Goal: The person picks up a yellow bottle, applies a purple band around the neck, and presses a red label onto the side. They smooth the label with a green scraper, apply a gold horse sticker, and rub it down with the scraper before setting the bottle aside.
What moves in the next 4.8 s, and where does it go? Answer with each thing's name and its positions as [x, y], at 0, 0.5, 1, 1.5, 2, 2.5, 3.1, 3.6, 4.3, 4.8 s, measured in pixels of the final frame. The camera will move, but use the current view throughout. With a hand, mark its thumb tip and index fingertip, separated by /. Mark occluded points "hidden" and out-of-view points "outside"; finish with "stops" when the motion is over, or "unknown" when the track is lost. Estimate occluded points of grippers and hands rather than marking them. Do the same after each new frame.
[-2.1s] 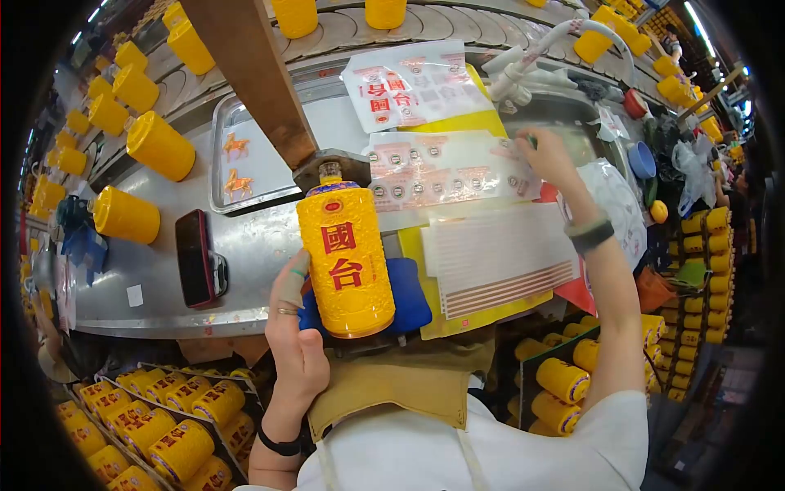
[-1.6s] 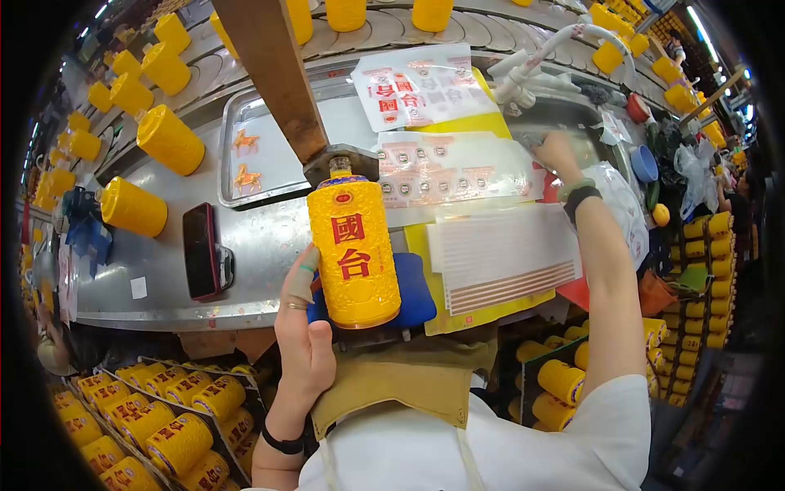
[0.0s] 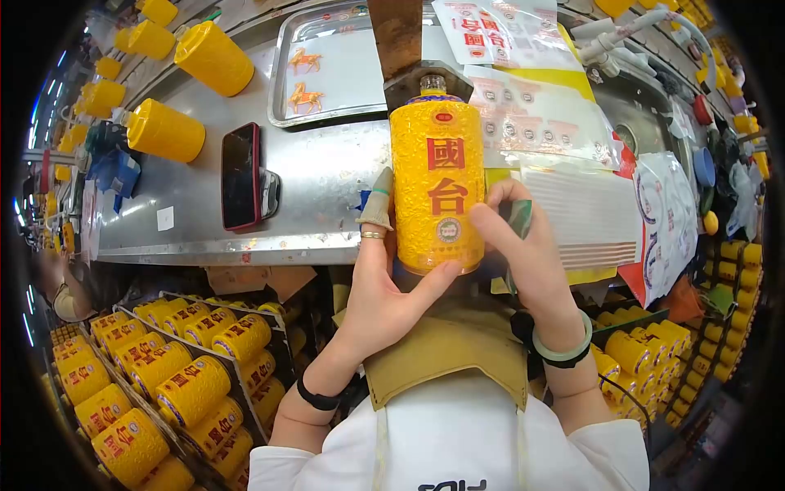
green scraper: [519, 220] [516, 221] [513, 221] [516, 221] [514, 222] [509, 236] [455, 225] [493, 256] [498, 290] [494, 283]
round emblem decal: [449, 232] [448, 233] [448, 232] [449, 232] [449, 233] [449, 233] [448, 232] [446, 232] [480, 227] [456, 232]
right hand: [469, 214]/[486, 213] [466, 217]/[484, 213] [459, 224]/[483, 213] [463, 220]/[485, 212] [457, 227]/[484, 212] [488, 215]/[498, 185] [493, 215]/[475, 189] [501, 243]/[504, 218] [496, 280]/[501, 260] [500, 267]/[508, 252]

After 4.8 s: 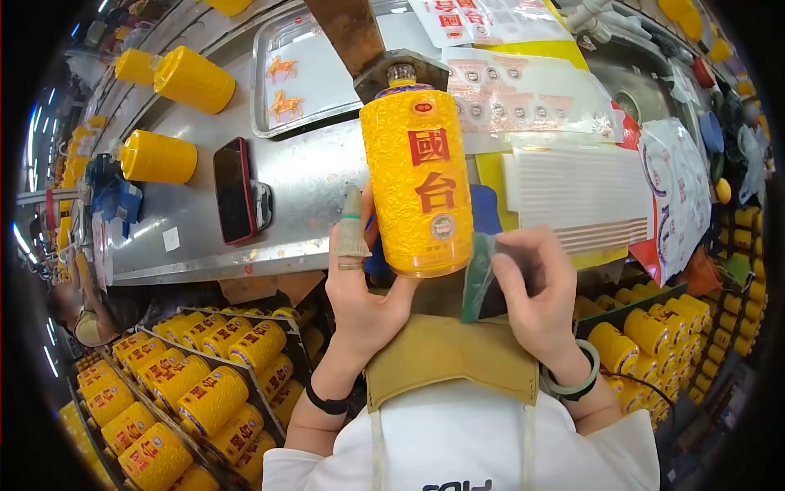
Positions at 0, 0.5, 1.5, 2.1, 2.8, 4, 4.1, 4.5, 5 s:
yellow bottle: [417, 182] [418, 182] [419, 181] [418, 180] [416, 177] [418, 180] [411, 156] [416, 179] [414, 180]
green scraper: [488, 279] [508, 254] [495, 232] [468, 263] [461, 270] [519, 244] [462, 306] hidden hidden
round emblem decal: [443, 228] [429, 229] hidden [457, 223] [423, 230] [422, 229] [420, 229] [414, 226] [407, 227]
left hand: [422, 261]/[366, 192] [441, 277]/[437, 224] [435, 264]/[373, 203] [426, 265]/[362, 202] [406, 267]/[355, 199] [418, 255]/[352, 190] [422, 256]/[365, 185] [417, 257]/[353, 193] [418, 257]/[352, 194]
right hand: [494, 261]/[501, 244] [517, 235]/[520, 219] [515, 225]/[498, 189] [485, 297]/[473, 284] [472, 325]/[452, 326] [520, 235]/[515, 210] [479, 287]/[457, 254] outside outside

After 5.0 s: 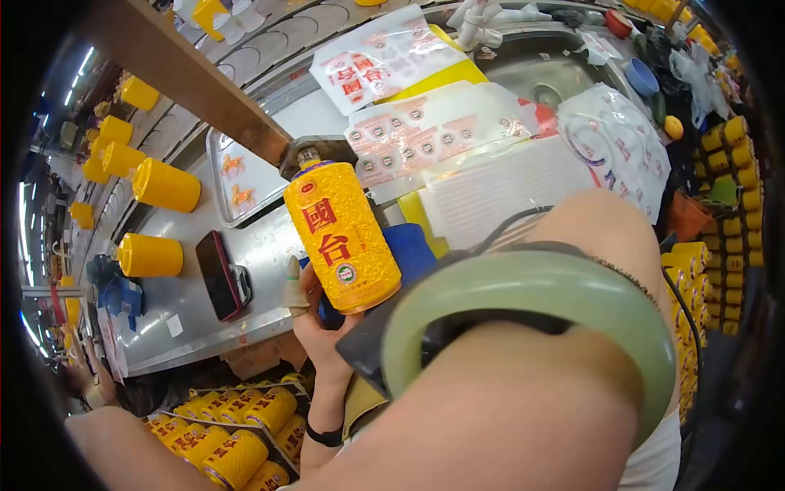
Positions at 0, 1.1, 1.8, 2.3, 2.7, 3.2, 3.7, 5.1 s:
green scraper: hidden [381, 290] [363, 347] [433, 298] [429, 290] [410, 265] [368, 259] [378, 305]
round emblem decal: [346, 275] [377, 260] [373, 263] [358, 273] [360, 272] [352, 275] [344, 277] [373, 264]
left hand: [363, 298]/[297, 260] [369, 295]/[293, 262] [367, 297]/[306, 263] [359, 302]/[314, 269] [378, 303]/[362, 277] [359, 293]/[347, 269] [365, 297]/[303, 256] [366, 293]/[300, 251]
right hand: outside/[282, 490] [403, 333]/[373, 329] [391, 337]/[377, 324] [436, 279]/[436, 263] [435, 271]/[435, 255] [422, 254]/[399, 230] [392, 274]/[370, 271] [400, 330]/[372, 332]

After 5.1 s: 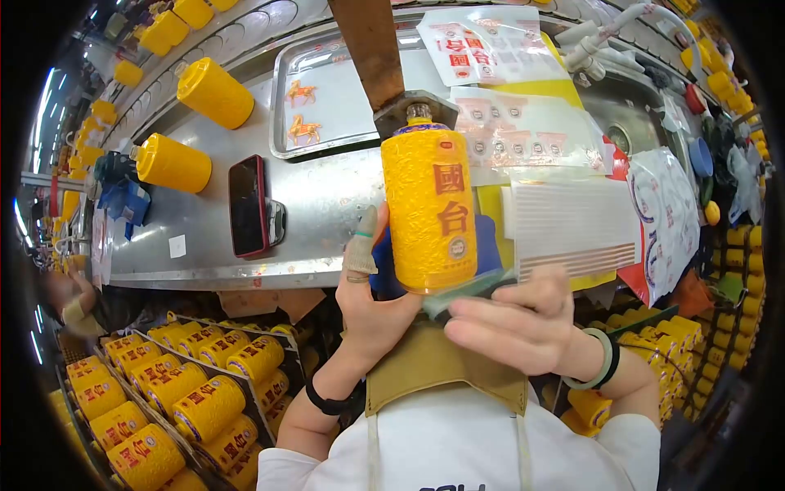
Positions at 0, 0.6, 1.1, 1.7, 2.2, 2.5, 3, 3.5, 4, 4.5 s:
green scraper: [469, 295] [470, 303] [497, 298] [504, 292] [509, 286] [513, 258] [475, 208] [471, 211] [472, 183] [431, 162]
round emblem decal: [457, 248] [458, 248] [428, 252] [430, 253] [426, 254] [423, 254] [419, 254] [419, 255] [418, 255] [450, 251]
left hand: [436, 275]/[382, 210] [431, 274]/[387, 210] [431, 282]/[384, 214] [434, 286]/[427, 258] [436, 279]/[426, 245] [428, 276]/[422, 239] [424, 276]/[410, 236] [425, 277]/[411, 239] [427, 274]/[389, 222] [438, 280]/[373, 215]
right hand: [479, 325]/[460, 323] [470, 304]/[477, 280] [500, 288]/[509, 271] [511, 276]/[515, 262] [519, 271]/[522, 255] [524, 253]/[523, 225] [502, 205]/[489, 192] [502, 215]/[483, 205] [498, 188]/[484, 171] [449, 173]/[432, 144]

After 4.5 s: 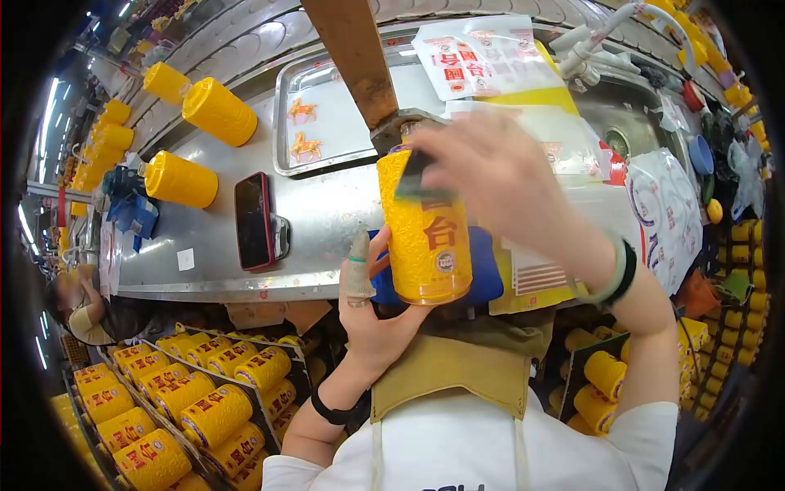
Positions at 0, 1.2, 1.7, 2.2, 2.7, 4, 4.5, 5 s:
green scraper: [421, 179] [467, 311] [514, 282] [528, 263] [517, 258] [465, 311] [483, 287] [431, 270]
round emblem decal: [445, 263] [429, 265] [427, 264] [402, 266] hidden [422, 265] [460, 257] [449, 260]
left hand: [435, 291]/[370, 230] [427, 291]/[379, 237] [438, 290]/[442, 276] [438, 295]/[422, 256] [421, 282]/[428, 241] [431, 286]/[380, 226] [434, 293]/[394, 233] [430, 288]/[387, 231]
right hand: [439, 189]/[420, 163] [483, 295]/[488, 278] [526, 267]/[527, 251] [542, 246]/[537, 230] [531, 244]/[527, 223] [483, 337]/[470, 327] [478, 336]/[460, 325] [464, 269]/[446, 248]

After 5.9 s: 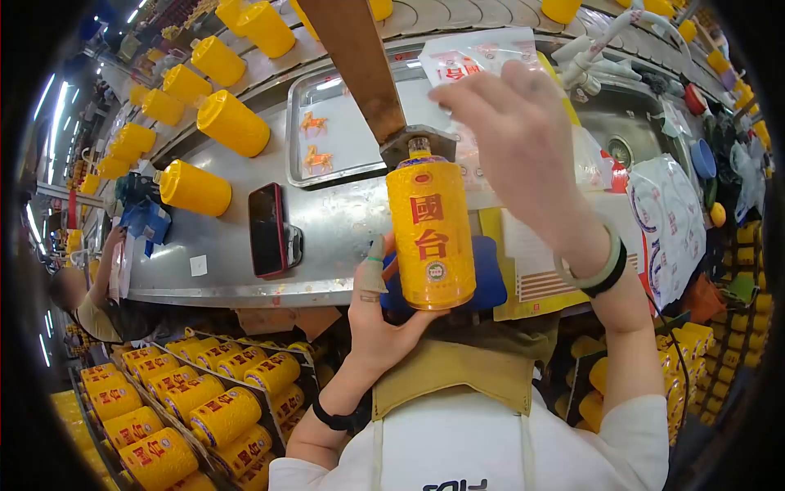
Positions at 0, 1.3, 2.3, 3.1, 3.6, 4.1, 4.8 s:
yellow bottle: [432, 233] [457, 272] [437, 233] stops
green scraper: hidden [558, 279] [559, 165] [501, 102] [563, 110] [557, 130] [529, 205]
red character label: [471, 66] [471, 66] [471, 66] [476, 70] [549, 92] [557, 109] [434, 222]
left hand: [435, 305]/[383, 236] [440, 262]/[455, 243] [448, 296]/[414, 244] [449, 294]/[428, 244] [449, 292]/[430, 245] [447, 296]/[421, 245] [448, 288]/[401, 220]
right hand: [461, 136]/[447, 112] [520, 285]/[519, 234] [533, 156]/[535, 142] [509, 100]/[485, 83] [563, 110]/[548, 95] [558, 98]/[565, 103] [477, 207]/[474, 183]

